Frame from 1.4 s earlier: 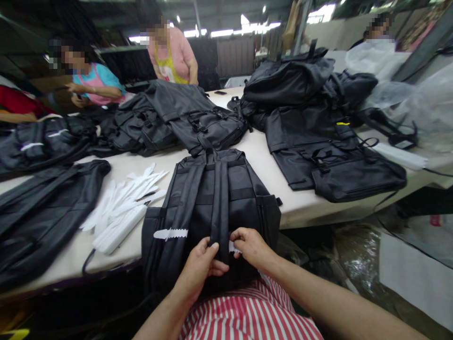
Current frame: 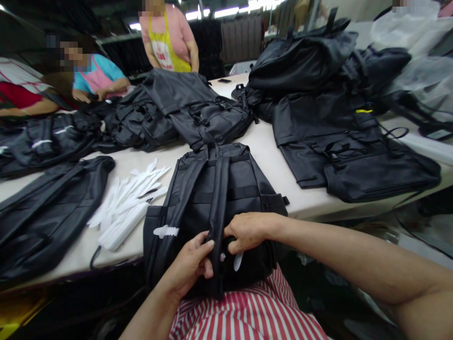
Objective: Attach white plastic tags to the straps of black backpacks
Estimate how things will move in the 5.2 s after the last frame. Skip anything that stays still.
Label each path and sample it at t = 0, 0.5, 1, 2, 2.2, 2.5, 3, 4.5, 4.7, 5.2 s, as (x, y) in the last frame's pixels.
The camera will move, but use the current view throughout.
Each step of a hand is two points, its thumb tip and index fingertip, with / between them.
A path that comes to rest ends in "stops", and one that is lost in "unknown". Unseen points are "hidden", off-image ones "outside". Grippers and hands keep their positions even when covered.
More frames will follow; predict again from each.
white plastic tag: (238, 260) (246, 249) (235, 258) (212, 240) (208, 243) (230, 247) (228, 241) (204, 236) stops
left hand: (216, 241)/(219, 235) (217, 242)/(218, 237) (217, 245)/(214, 235) (219, 244)/(219, 244) (219, 247)/(221, 245) (218, 245)/(219, 243) (218, 243)/(216, 240) (200, 237)/(203, 238) (200, 239)/(204, 240) (202, 242)/(206, 242)
right hand: (232, 250)/(221, 244) (244, 238)/(237, 231) (234, 239)/(234, 229) (236, 246)/(235, 225) (233, 244)/(226, 223) (238, 241)/(231, 225) (235, 245)/(230, 244) (210, 235)/(212, 241) stops

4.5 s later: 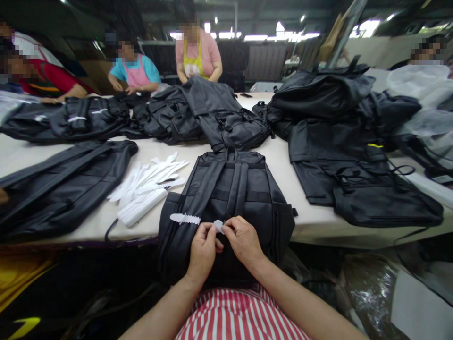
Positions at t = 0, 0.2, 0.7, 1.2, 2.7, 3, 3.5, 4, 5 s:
white plastic tag: (219, 227) (219, 227) (218, 228) (221, 229) (224, 232) (225, 233) (226, 232) (225, 230) (229, 235)
left hand: (216, 226)/(217, 229) (216, 228)/(217, 230) (218, 231)/(219, 233) (218, 229)/(217, 229) (222, 233)/(223, 235) (220, 231)/(220, 237) (221, 227)/(220, 233) (227, 230)/(227, 233) (235, 234)/(236, 233)
right hand: (225, 226)/(225, 232) (224, 225)/(226, 232) (223, 227)/(226, 231) (227, 228)/(222, 229) (232, 233)/(230, 239) (237, 232)/(233, 235) (237, 233)/(236, 240) (236, 231)/(234, 236) (242, 237)/(243, 228)

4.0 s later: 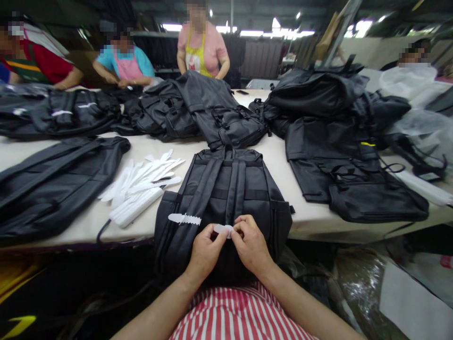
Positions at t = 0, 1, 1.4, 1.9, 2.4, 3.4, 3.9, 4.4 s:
black backpack: (224, 212) (224, 212) (224, 212) (224, 212) (225, 224) hidden (277, 220) (238, 204)
white plastic tag: (224, 230) (228, 234) (233, 234) (235, 237) (232, 235) (263, 205) (301, 168) (235, 183)
left hand: (226, 229)/(226, 231) (234, 233)/(234, 231) (237, 234)/(239, 234) (210, 269)/(211, 256) (167, 232)/(150, 226) (145, 179)/(5, 83) (181, 258)/(186, 247) unknown
right hand: (235, 230)/(233, 235) (241, 235)/(241, 227) (242, 237)/(242, 225) (294, 241)/(295, 233) (280, 255)/(281, 245) unknown

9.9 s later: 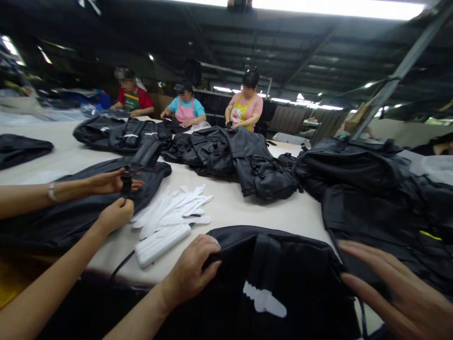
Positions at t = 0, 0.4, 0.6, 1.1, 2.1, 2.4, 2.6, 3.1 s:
black backpack: (273, 288) (252, 273) (255, 283) (270, 315) (274, 325) (293, 316) (302, 272) (296, 280)
white plastic tag: (265, 300) (234, 294) (234, 300) (236, 315) (253, 325) (250, 323) (265, 248) (281, 216)
left hand: (215, 261)/(222, 252) (216, 265)/(225, 251) (228, 267)/(237, 266) (234, 253)/(227, 251) (241, 238)/(235, 228) (253, 205)/(242, 197) (261, 172)/(252, 162) (293, 295)/(289, 259)
right hand: (342, 281)/(336, 249) (291, 284)/(281, 280) (295, 303)/(290, 291) (272, 256)/(281, 256) (288, 233)/(305, 229) (304, 200)/(324, 189) (313, 168)/(329, 158) (290, 187)/(296, 185)

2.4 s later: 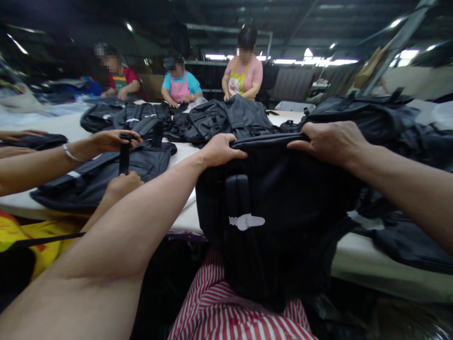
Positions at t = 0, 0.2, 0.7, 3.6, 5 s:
black backpack: (276, 217) (277, 201) (271, 228) (143, 117) (143, 117)
white plastic tag: (246, 222) (248, 189) (256, 178) (128, 102) (128, 102)
black backpack: (251, 115) (251, 115) (251, 115) (251, 115) (272, 101)
left hand: (248, 156)/(239, 153) (254, 129)/(246, 121) (284, 222)/(282, 201) (159, 103)/(154, 99) unknown
right hand: (290, 146)/(310, 138) (299, 118)/(317, 108) (286, 147)/(292, 146) (184, 120)/(184, 120) (293, 77)/(293, 77)

